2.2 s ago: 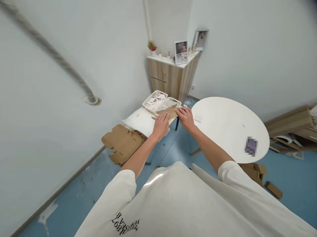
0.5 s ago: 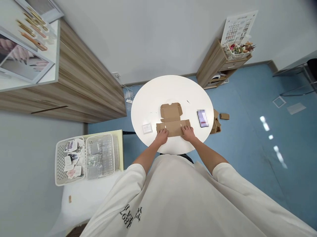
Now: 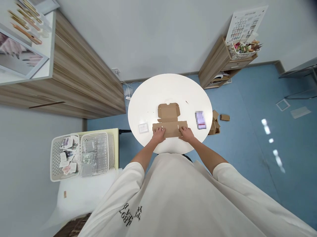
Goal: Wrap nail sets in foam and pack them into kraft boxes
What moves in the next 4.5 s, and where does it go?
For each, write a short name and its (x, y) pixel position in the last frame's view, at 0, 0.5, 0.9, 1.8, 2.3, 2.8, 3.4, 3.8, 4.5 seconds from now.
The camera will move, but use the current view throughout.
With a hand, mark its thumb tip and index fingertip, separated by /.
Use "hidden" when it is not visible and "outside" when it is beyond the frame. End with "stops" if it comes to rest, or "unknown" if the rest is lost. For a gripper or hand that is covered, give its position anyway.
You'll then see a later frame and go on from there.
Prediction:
left hand: (165, 139)/(165, 130) (167, 137)/(166, 131) (170, 133)/(170, 126) (171, 135)/(170, 126) (170, 134)/(170, 128) (159, 135)/(157, 125) (160, 132)/(160, 127) (160, 132)/(159, 125) (165, 133)/(166, 128)
right hand: (180, 137)/(180, 130) (180, 134)/(180, 130) (179, 130)/(180, 129) (180, 118)/(179, 116) (175, 132)/(174, 120) stops

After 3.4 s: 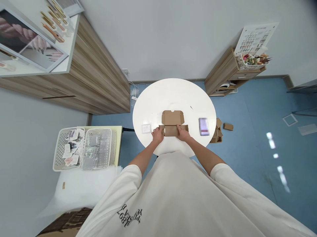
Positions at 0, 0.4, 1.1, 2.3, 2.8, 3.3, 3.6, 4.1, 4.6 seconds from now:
left hand: (163, 134)/(163, 129) (162, 134)/(163, 127) (167, 136)/(169, 131) (165, 137)/(169, 126) (165, 137)/(169, 127) (165, 138)/(170, 127) (165, 138)/(169, 127) (165, 138)/(170, 127) (161, 131)/(160, 125)
right hand: (177, 136)/(177, 124) (177, 136)/(177, 124) (178, 136)/(177, 124) (180, 136)/(180, 126) (185, 135)/(188, 131) (179, 133)/(181, 131) (181, 135)/(181, 134) (178, 136)/(177, 129) (179, 136)/(176, 126)

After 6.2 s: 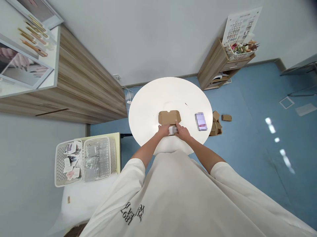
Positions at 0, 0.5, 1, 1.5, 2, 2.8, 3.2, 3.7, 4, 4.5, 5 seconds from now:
brown kraft mailer box: (169, 122) (170, 123) (170, 123) (169, 123) (168, 129) (169, 131) (169, 128) stops
left hand: (168, 131)/(170, 127) (160, 127)/(158, 122) (161, 123)/(161, 120) (157, 118)/(160, 122) (158, 122)/(161, 125) (163, 140)/(164, 134) (163, 134)/(160, 125) (159, 126)/(161, 123) (159, 126)/(160, 123) (159, 128)/(160, 124) (158, 128)/(160, 125)

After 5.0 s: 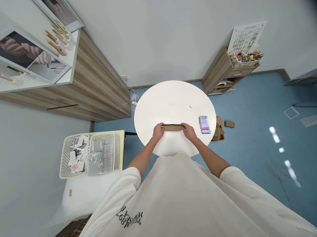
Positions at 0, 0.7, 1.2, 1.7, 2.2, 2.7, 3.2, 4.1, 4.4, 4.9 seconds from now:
brown kraft mailer box: (172, 127) (173, 128) (173, 128) (172, 129) (171, 132) (171, 132) (183, 128) (223, 127) (223, 126) (229, 127)
left hand: (163, 128)/(165, 125) (165, 131)/(166, 125) (165, 134)/(165, 124) (165, 134)/(165, 128) (162, 142)/(165, 136) (165, 140)/(166, 135) (178, 137)/(179, 131) (215, 131)/(217, 125) (215, 130)/(216, 124) (222, 131)/(223, 125)
right hand: (183, 128)/(180, 124) (182, 132)/(180, 125) (180, 135)/(182, 126) (180, 133)/(179, 129) (180, 139)/(179, 135) (180, 138)/(177, 136) (190, 136)/(189, 132) (227, 136)/(227, 132) (227, 135)/(227, 131) (233, 136)/(232, 132)

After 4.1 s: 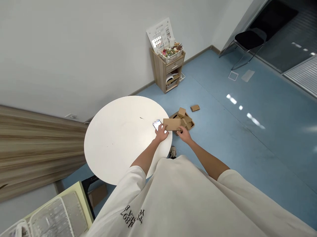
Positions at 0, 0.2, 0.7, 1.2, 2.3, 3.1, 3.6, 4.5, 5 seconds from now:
brown kraft mailer box: (172, 124) (172, 123) (177, 122) (190, 115) hidden hidden hidden hidden hidden
left hand: (168, 132)/(167, 125) (167, 130)/(167, 124) (172, 129)/(172, 122) (184, 125)/(184, 118) (168, 137)/(166, 130) (127, 176)/(125, 167) (112, 189)/(109, 180) outside outside
right hand: (178, 132)/(177, 127) (177, 131)/(177, 126) (182, 128)/(182, 125) (192, 126)/(195, 119) (174, 135)/(171, 131) (137, 165)/(134, 161) (122, 176)/(119, 172) (76, 220)/(73, 219) outside

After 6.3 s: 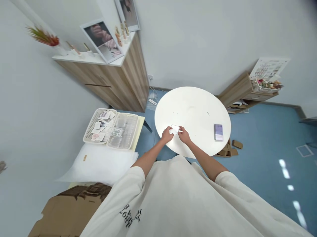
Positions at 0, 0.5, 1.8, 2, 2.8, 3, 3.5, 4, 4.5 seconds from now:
small clear plastic case: (175, 130) (195, 131) (193, 134) (194, 134) (192, 132) stops
left hand: (171, 135)/(172, 129) (195, 136)/(194, 131) (191, 140)/(191, 133) (191, 140)/(191, 134) (191, 131)/(189, 129) (191, 130)/(189, 129) (191, 129)/(190, 128) (191, 129)/(190, 128) (189, 133)/(186, 129)
right hand: (179, 133)/(179, 127) (199, 134)/(197, 129) (195, 143)/(195, 135) (197, 142)/(196, 134) (198, 132)/(195, 132) (198, 131)/(194, 131) (198, 130)/(194, 130) (197, 132)/(193, 132) (197, 133)/(194, 131)

